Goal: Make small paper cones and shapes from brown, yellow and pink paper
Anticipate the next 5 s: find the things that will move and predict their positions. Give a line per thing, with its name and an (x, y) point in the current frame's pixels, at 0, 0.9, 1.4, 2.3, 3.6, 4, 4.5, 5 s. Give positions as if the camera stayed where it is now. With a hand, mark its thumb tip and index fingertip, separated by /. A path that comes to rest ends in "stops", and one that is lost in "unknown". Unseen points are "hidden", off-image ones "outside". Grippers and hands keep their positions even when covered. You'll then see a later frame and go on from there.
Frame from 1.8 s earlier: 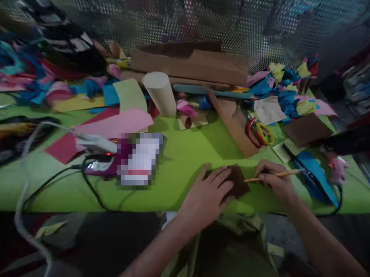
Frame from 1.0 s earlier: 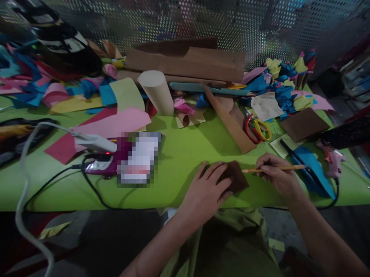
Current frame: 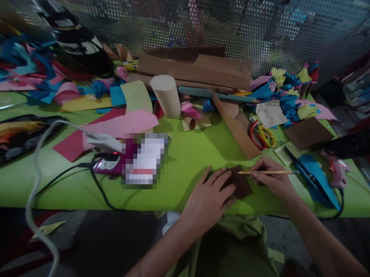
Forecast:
yellow wooden pencil: (268, 172) (279, 184) (263, 170) (276, 189) (265, 178) (273, 195) (261, 174) (260, 176)
left hand: (235, 198)/(237, 187) (232, 199)/(237, 186) (235, 200)/(235, 189) (229, 198)/(235, 188) (228, 202)/(228, 185) (225, 200)/(228, 185) (228, 203)/(228, 185) (228, 203)/(229, 185)
right hand: (251, 171)/(254, 175) (260, 185)/(264, 187) (246, 168)/(250, 169) (256, 190)/(259, 193) (246, 178)/(250, 181) (255, 196)/(258, 198) (243, 173)/(247, 175) (241, 175)/(245, 177)

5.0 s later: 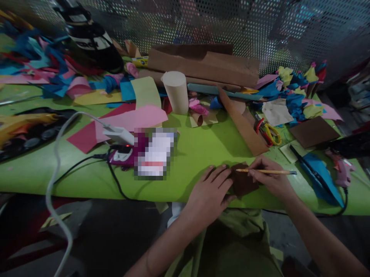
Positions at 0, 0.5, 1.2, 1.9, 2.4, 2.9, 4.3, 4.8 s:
yellow wooden pencil: (267, 172) (276, 191) (262, 170) (267, 181) (273, 195) (266, 178) (277, 175) (280, 177)
left hand: (235, 197)/(235, 180) (230, 195)/(234, 181) (235, 197)/(234, 180) (231, 196)/(233, 181) (229, 195)/(232, 183) (232, 200)/(237, 184) (234, 203)/(238, 189) (239, 211)/(242, 190)
right hand: (248, 170)/(251, 173) (256, 191)/(259, 194) (245, 167)/(248, 169) (248, 181)/(251, 183) (254, 196)/(257, 198) (248, 174)/(251, 176) (259, 167)/(262, 172) (261, 169)/(264, 173)

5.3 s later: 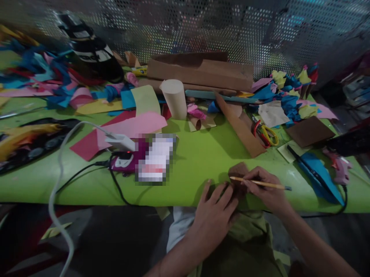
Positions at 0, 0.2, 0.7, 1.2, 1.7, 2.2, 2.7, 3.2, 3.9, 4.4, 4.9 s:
yellow wooden pencil: (260, 183) (262, 183) (278, 180) (263, 187) (271, 186) (280, 189) (268, 193) (271, 190) (270, 196) (274, 196) (284, 199)
left hand: (238, 213)/(241, 193) (239, 213)/(240, 194) (239, 211)/(241, 192) (240, 213)/(238, 197) (240, 212)/(241, 193) (239, 211)/(240, 192) (243, 219)/(241, 200) (242, 218)/(243, 196) (242, 219)/(243, 199) stops
right hand: (244, 180)/(246, 182) (245, 179)/(247, 182) (260, 172)/(262, 175) (247, 185)/(249, 187) (252, 180)/(255, 183) (262, 182)/(264, 183) (251, 188)/(252, 190) (254, 184)/(256, 186) (251, 192)/(254, 195) (254, 189)/(256, 191) (263, 191)/(266, 192)

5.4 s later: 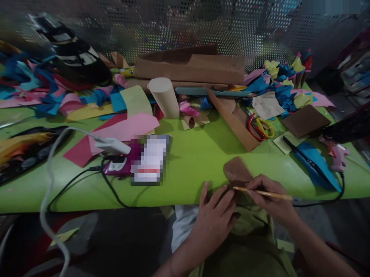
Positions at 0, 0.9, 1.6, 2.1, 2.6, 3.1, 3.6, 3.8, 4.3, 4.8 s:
yellow wooden pencil: (266, 194) (286, 192) (268, 186) (269, 187) (267, 184) (271, 173) (306, 174) (292, 156) (289, 148) hidden
small brown paper piece: (238, 173) (231, 181) (228, 171) (228, 171) (228, 170) (228, 171) (229, 172) (231, 173) (231, 169) (258, 131)
left hand: (238, 213)/(239, 198) (238, 212)/(238, 199) (238, 213)/(238, 191) (239, 212)/(237, 189) (238, 211)/(237, 191) (238, 211)/(238, 192) (231, 202)/(234, 186) (225, 177)/(226, 159) (227, 165)/(226, 160) (249, 115)/(243, 106)
right hand: (249, 190)/(250, 192) (267, 184)/(270, 184) (250, 185)/(251, 184) (249, 185)/(253, 188) (249, 182)/(252, 186) (252, 167)/(256, 170) (284, 162)/(281, 160) (287, 151)/(279, 140) (284, 144)/(279, 140) (276, 127)/(273, 124)

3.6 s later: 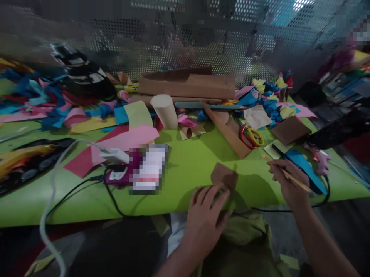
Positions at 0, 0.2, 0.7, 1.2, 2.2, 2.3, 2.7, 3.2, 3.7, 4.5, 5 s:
yellow wooden pencil: (291, 177) (280, 162) (277, 154) hidden hidden hidden hidden hidden hidden hidden hidden
small brown paper piece: (224, 178) (226, 179) (226, 175) (246, 139) (237, 142) (237, 142) (234, 137) (231, 133) (230, 137) (241, 141) (241, 140)
left hand: (226, 208)/(229, 191) (220, 182)/(221, 166) (222, 172)/(221, 167) (237, 126)/(233, 119) (236, 134)/(233, 135) (238, 139)/(235, 136) (234, 136)/(228, 130) (228, 131)/(223, 125) (233, 138)/(227, 129) (237, 136)/(239, 135) (237, 139)/(238, 135)
right hand: (272, 167)/(269, 165) (275, 157)/(268, 147) (272, 151)/(267, 148) (261, 136)/(258, 134) (245, 137)/(246, 136) (246, 137)/(247, 139) (243, 141)/(242, 134) (240, 147)/(234, 143) (243, 147)/(235, 145) (247, 136)/(249, 141) (245, 139)/(245, 141)

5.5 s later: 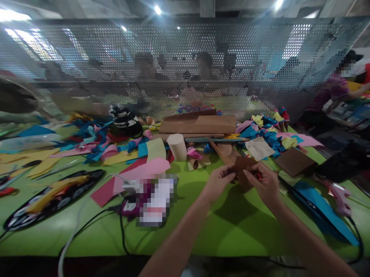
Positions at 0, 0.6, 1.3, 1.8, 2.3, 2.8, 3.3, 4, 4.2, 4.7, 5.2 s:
small brown paper piece: (244, 172) (243, 169) (248, 177) (249, 178) (246, 172) (242, 171) (241, 172) (242, 167) (242, 167) (245, 170) (245, 175)
left hand: (240, 174)/(240, 167) (239, 176)/(242, 168) (232, 176)/(241, 163) (233, 177)/(242, 164) (232, 169)/(233, 170) (233, 170)/(234, 170) (231, 171)/(232, 172) (231, 170)/(231, 174) (233, 169)/(234, 168) (233, 171)/(237, 167) (235, 175)/(243, 168)
right hand: (246, 170)/(251, 177) (247, 169)/(253, 176) (250, 165)/(248, 171) (252, 165)/(249, 170) (251, 166)/(250, 167) (250, 167)/(249, 166) (248, 170)/(245, 166) (244, 172)/(246, 169) (244, 171)/(248, 171) (246, 169)/(248, 171) (249, 167)/(249, 170)

